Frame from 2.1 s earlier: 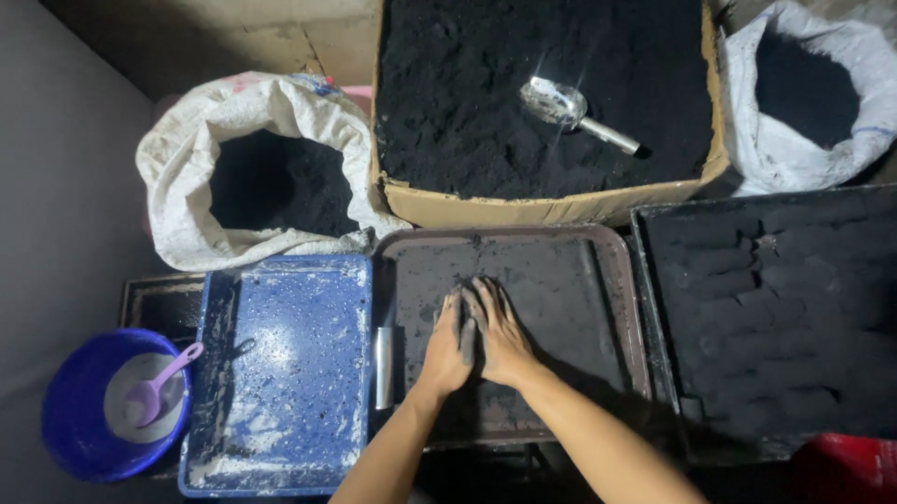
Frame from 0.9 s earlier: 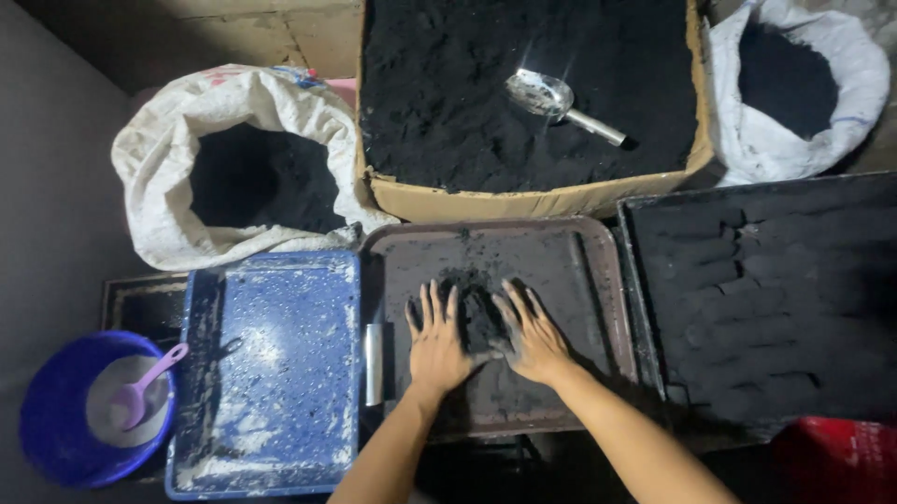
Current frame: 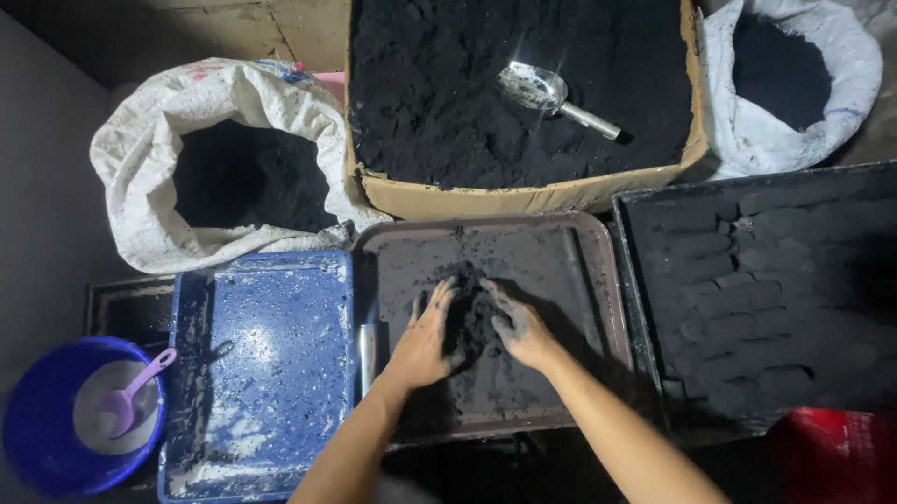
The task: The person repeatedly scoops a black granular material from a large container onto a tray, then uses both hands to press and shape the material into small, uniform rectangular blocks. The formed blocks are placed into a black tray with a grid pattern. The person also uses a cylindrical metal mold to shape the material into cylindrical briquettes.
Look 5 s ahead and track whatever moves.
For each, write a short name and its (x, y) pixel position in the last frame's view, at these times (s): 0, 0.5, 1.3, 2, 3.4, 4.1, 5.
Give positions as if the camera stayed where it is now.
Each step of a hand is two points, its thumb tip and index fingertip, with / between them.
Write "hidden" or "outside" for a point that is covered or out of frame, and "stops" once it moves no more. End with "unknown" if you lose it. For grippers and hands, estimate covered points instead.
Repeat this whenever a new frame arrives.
left hand: (462, 355)/(455, 290) (454, 339)/(457, 299) (456, 332)/(436, 293) (459, 299)/(452, 288) (453, 300)/(458, 289) (479, 318)/(474, 278) (487, 398)/(442, 327)
right hand: (494, 316)/(481, 288) (476, 325)/(467, 303) (479, 340)/(488, 292) (471, 325)/(471, 293) (475, 311)/(470, 281) (479, 327)/(476, 287) (514, 402)/(500, 344)

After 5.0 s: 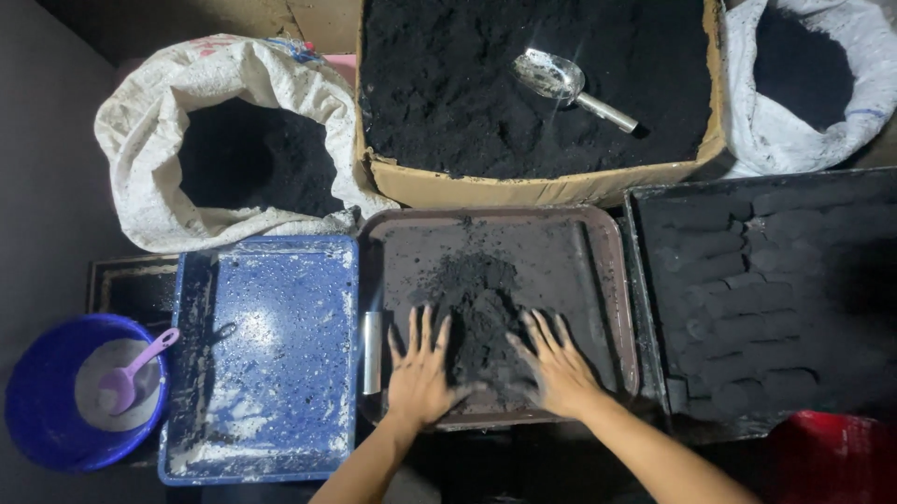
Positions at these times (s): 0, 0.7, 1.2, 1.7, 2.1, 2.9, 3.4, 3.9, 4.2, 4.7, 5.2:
pile of damp black charcoal mixture: (481, 319) (472, 291) (482, 295) (484, 295) (471, 305) (471, 294) (476, 309) (471, 293) (471, 293) (472, 320) (477, 290)
left hand: (488, 386)/(447, 313) (474, 298)/(455, 257) (481, 241)/(475, 227) (472, 301)/(444, 260) (460, 297)/(463, 277) (471, 300)/(474, 284) (497, 380)/(436, 317) (473, 333)/(461, 280) (470, 324)/(470, 276) (481, 359)/(465, 287) (483, 295)/(478, 277)
right hand: (515, 390)/(505, 332) (484, 295)/(482, 257) (484, 246)/(472, 214) (483, 237)/(475, 206) (477, 312)/(469, 271) (485, 291)/(487, 277) (490, 354)/(517, 291) (466, 302)/(469, 281) (469, 301)/(477, 292) (485, 340)/(499, 302) (474, 344)/(482, 282)

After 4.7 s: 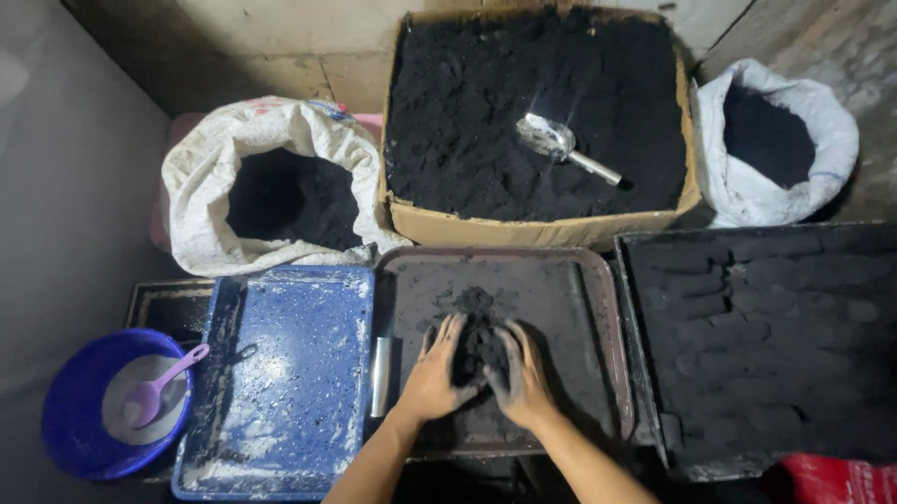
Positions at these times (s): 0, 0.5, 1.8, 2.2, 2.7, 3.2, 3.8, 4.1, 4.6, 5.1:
pile of damp black charcoal mixture: (475, 344) (480, 322) (475, 329) (477, 328) (479, 324) (478, 329) (483, 325) (488, 326) (482, 327) (485, 318)
left hand: (482, 381)/(469, 315) (485, 325)/(481, 309) (472, 362)/(475, 319) (470, 354)/(474, 316) (481, 338)/(479, 316) (468, 344)/(476, 314) (495, 356)/(502, 322) (488, 345)/(496, 320) (518, 354)/(507, 304) (489, 332)/(493, 312)
right hand: (487, 367)/(499, 331) (476, 374)/(485, 314) (485, 347)/(480, 321) (487, 333)/(479, 318) (490, 372)/(490, 323) (496, 357)/(485, 325) (522, 373)/(522, 340) (526, 368)/(521, 340) (528, 375)/(523, 341) (527, 367)/(524, 336)

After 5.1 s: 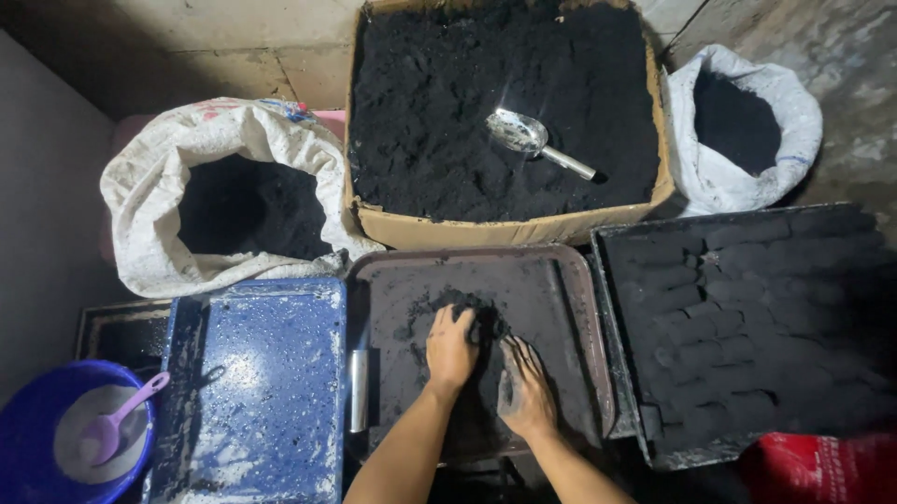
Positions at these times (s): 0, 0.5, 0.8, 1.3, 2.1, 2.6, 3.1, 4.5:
left hand: (469, 335)/(472, 315) (499, 386)/(477, 322) (465, 358)/(466, 313) (481, 377)/(472, 317) (499, 351)/(493, 304) (479, 375)/(483, 333) (499, 375)/(493, 317) (495, 362)/(486, 315)

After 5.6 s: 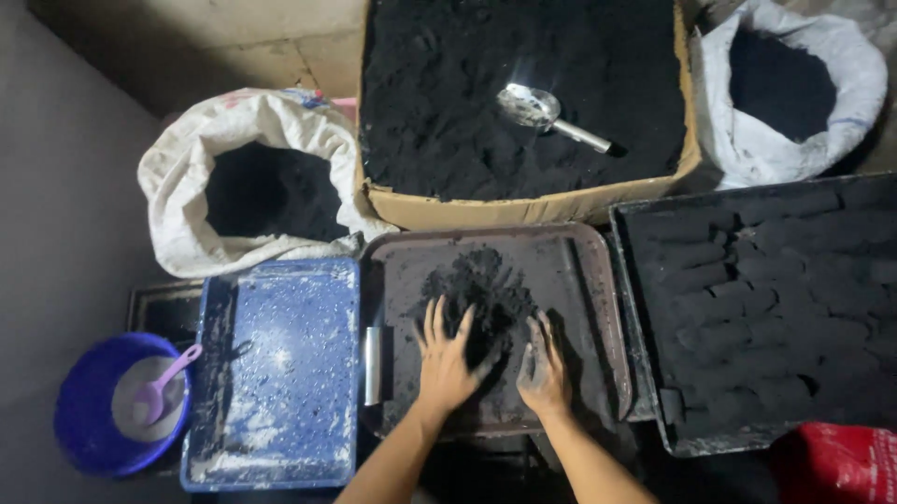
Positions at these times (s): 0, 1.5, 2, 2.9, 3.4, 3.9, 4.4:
pile of damp black charcoal mixture: (478, 300) (490, 286) (491, 297) (487, 296) (480, 312) (477, 332) (475, 314)
left hand: (495, 361)/(473, 305) (517, 306)/(475, 249) (493, 336)/(489, 303) (479, 340)/(491, 311) (466, 310)/(426, 274) (468, 319)/(467, 293) (473, 302)/(473, 286)
right hand: (532, 343)/(527, 321) (532, 342)/(532, 314) (532, 343)/(530, 317) (530, 343)/(525, 320) (532, 280)/(532, 257) (489, 301)/(473, 279) (478, 340)/(478, 287)

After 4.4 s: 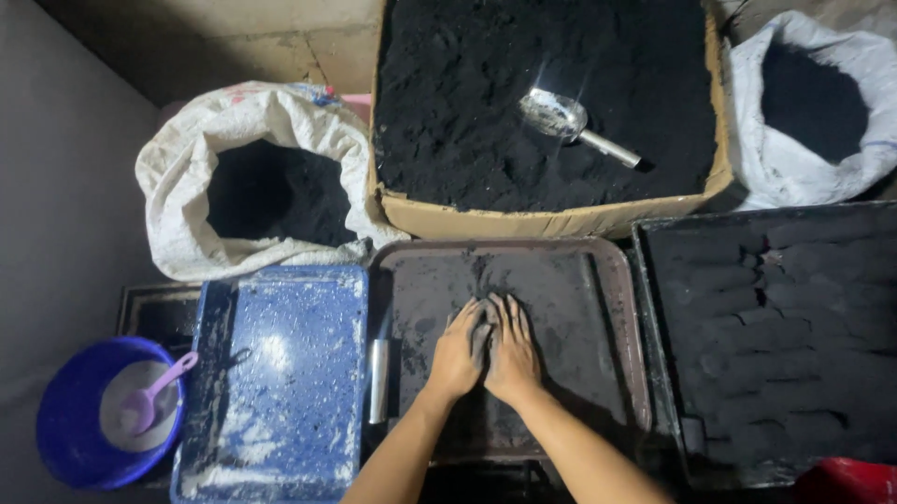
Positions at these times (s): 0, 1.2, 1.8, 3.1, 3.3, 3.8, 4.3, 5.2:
pile of damp black charcoal mixture: (486, 336) (485, 337) (486, 344) (500, 344) (513, 349) (520, 349) (517, 348) (514, 345)
left hand: (486, 325)/(486, 307) (478, 374)/(476, 320) (477, 388)/(462, 317) (501, 364)/(500, 332) (533, 380)/(514, 329) (531, 372)/(511, 327) (529, 370)/(505, 326) (525, 366)/(504, 326)
right hand: (486, 361)/(490, 306) (497, 352)/(485, 322) (520, 332)/(501, 306) (564, 428)/(560, 401) (586, 438)/(579, 417) (811, 469)/(815, 461) (803, 437)/(863, 434) (869, 461)/(868, 427)

